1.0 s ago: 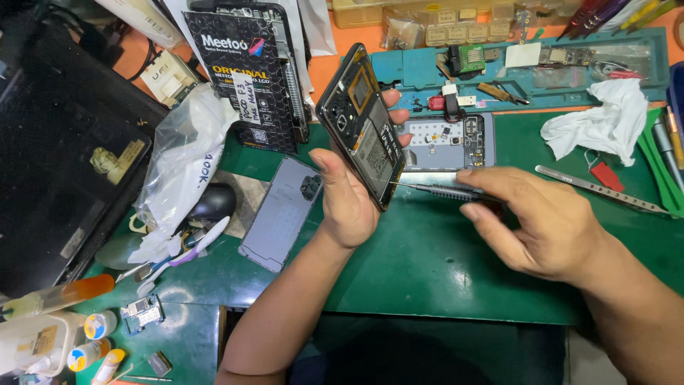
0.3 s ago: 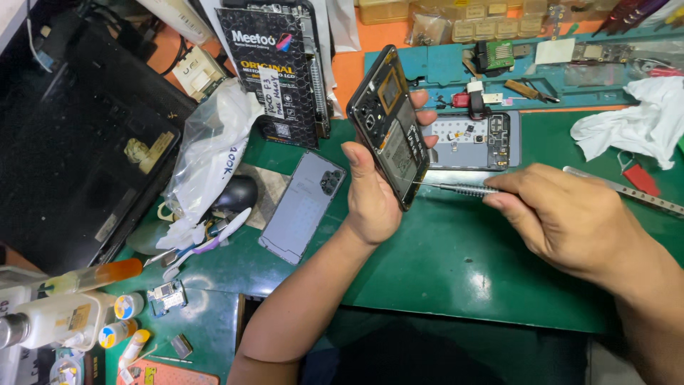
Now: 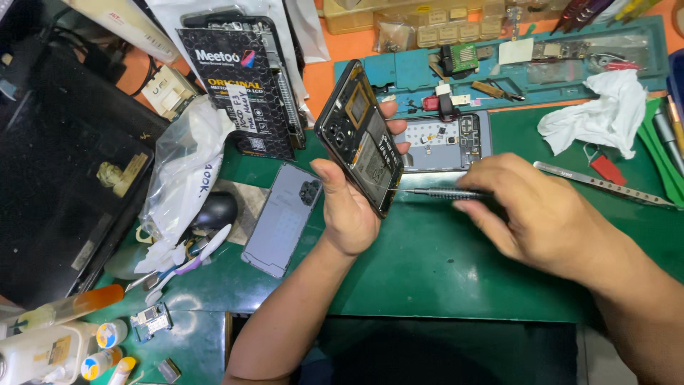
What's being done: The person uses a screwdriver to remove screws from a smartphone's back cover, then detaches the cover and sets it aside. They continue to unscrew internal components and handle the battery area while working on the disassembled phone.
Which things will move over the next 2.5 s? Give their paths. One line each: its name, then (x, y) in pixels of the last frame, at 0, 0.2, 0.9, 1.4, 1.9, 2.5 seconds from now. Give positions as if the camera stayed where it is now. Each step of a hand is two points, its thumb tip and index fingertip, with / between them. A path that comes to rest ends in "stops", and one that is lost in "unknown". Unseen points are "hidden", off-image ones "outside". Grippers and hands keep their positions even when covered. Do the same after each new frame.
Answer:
precision screwdriver: (449, 192) (449, 193) (448, 197) (450, 209) (435, 219) (440, 214)
left hand: (318, 167)/(377, 110) (319, 163)/(377, 109) (316, 168)/(379, 111) (287, 152)/(345, 87) (287, 155)/(332, 86) (308, 185)/(358, 106)
right hand: (462, 208)/(465, 180) (459, 208)/(464, 177) (461, 208)/(462, 190) (470, 226)/(464, 202) (457, 237)/(444, 215) (451, 229)/(447, 205)

